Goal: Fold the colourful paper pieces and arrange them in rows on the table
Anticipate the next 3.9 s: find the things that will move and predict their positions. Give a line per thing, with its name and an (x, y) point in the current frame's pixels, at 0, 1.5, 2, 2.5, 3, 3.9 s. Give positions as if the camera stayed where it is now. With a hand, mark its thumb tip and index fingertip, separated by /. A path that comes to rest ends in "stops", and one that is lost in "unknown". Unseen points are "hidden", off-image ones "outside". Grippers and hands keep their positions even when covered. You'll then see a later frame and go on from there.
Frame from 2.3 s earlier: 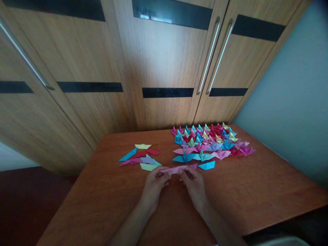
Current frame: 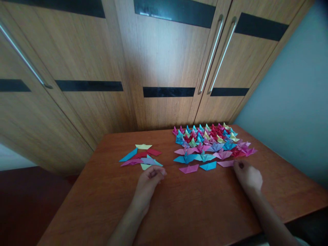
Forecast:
magenta paper boat: (131, 163) (136, 163) (133, 161) (170, 163) (185, 175) hidden
left hand: (167, 172)/(166, 173) (132, 168)/(134, 163) (127, 166)/(127, 165) (165, 168)/(166, 170) (183, 179)/(184, 183) (162, 173)/(162, 175)
right hand: (235, 162)/(237, 164) (184, 174)/(185, 181) (184, 175)/(185, 181) (190, 170)/(188, 177) (185, 176)/(184, 177) unknown

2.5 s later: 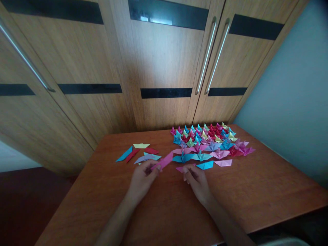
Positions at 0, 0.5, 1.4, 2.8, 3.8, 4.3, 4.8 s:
magenta paper boat: (165, 162) (179, 174) hidden (238, 161) (241, 160) stops
blue paper boat: (125, 154) (125, 154) (125, 154) (125, 154) (125, 153) (123, 154) (159, 158)
left hand: (161, 166)/(161, 169) (178, 178)/(179, 182) (158, 172)/(158, 174) (157, 175)/(160, 178) (124, 158)/(123, 156) (122, 157)/(121, 157) (157, 164)/(157, 166)
right hand: (185, 169)/(183, 176) (180, 175)/(179, 176) unknown

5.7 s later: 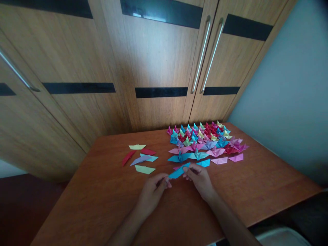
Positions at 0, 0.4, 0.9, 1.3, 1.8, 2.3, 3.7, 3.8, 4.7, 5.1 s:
blue paper boat: (179, 172) (237, 162) (238, 168) (233, 168) (232, 165) stops
red paper boat: (128, 157) (128, 157) (128, 157) (128, 157) (128, 157) (128, 157) (129, 155) (127, 156) (164, 171) (169, 182)
left hand: (168, 177)/(172, 184) (165, 176)/(169, 178) (166, 177)/(169, 180) (166, 179)/(170, 182) (168, 181)/(172, 185) (167, 182)/(172, 186) (129, 157)/(131, 154) (127, 157)/(129, 153) (167, 176)/(166, 170) (173, 186)/(172, 179)
right hand: (185, 168)/(184, 175) (245, 161)/(243, 167) (244, 166)/(245, 173) (240, 167)/(244, 171) (231, 169)/(235, 173) (231, 167)/(236, 169) (188, 176)/(183, 176) (188, 176)/(183, 176) (180, 176)/(176, 180) (173, 181)/(172, 186)

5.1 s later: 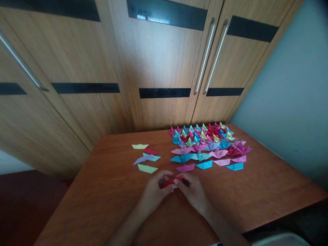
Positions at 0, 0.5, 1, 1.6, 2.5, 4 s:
red paper boat: (171, 181) (171, 181) (175, 177) (187, 172) (218, 172) (218, 170)
left hand: (176, 185)/(174, 179) (173, 184)/(174, 187) (169, 178)/(172, 182) (166, 175)/(168, 178) (164, 173)/(165, 177) (148, 165)/(150, 163)
right hand: (175, 180)/(174, 185) (177, 180)/(175, 184) (184, 173)/(183, 182) (197, 172)/(197, 179) (219, 185)/(218, 176) (188, 182)/(182, 183)

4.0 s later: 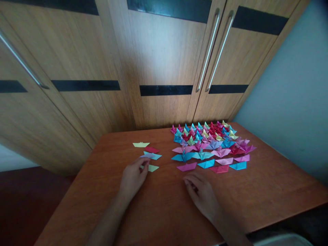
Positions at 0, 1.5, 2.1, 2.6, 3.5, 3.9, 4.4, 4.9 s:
lavender paper boat: (145, 159) (154, 160) (173, 180) (175, 177) (203, 179) (200, 176) (199, 173) (199, 171)
left hand: (148, 164)/(151, 161) (158, 160)/(158, 164) (178, 184)/(177, 188) (171, 176)/(170, 180) (167, 173)/(170, 177) (166, 171)/(168, 175) (165, 171)/(168, 174) (160, 167)/(163, 169)
right hand: (189, 181)/(183, 182) (179, 178)/(175, 180) (178, 180)/(178, 187) (184, 176)/(184, 185) (213, 179)/(213, 175) (196, 198)/(199, 180) (195, 193)/(198, 176) (192, 191)/(192, 174)

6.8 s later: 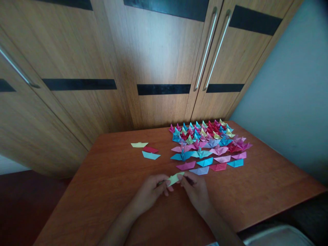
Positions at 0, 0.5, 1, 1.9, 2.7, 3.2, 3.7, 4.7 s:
pale green paper boat: (175, 178) (192, 186) (193, 184) (192, 180) (205, 183) stops
light blue paper boat: (151, 156) (151, 156) (151, 156) (151, 156) (151, 156) (150, 156) (167, 176) (182, 183)
left hand: (172, 182)/(174, 191) (165, 183)/(170, 186) (166, 183)/(170, 187) (166, 184)/(170, 187) (148, 160)/(146, 154) (147, 161)/(147, 160) (163, 181)/(163, 186) (168, 187)/(172, 193)
right hand: (179, 176)/(177, 182) (201, 183)/(201, 190) (194, 206)/(194, 191) (193, 206)/(193, 187) (172, 199)/(166, 202) (173, 196)/(168, 202) (179, 186)/(177, 178) (191, 180)/(188, 184)

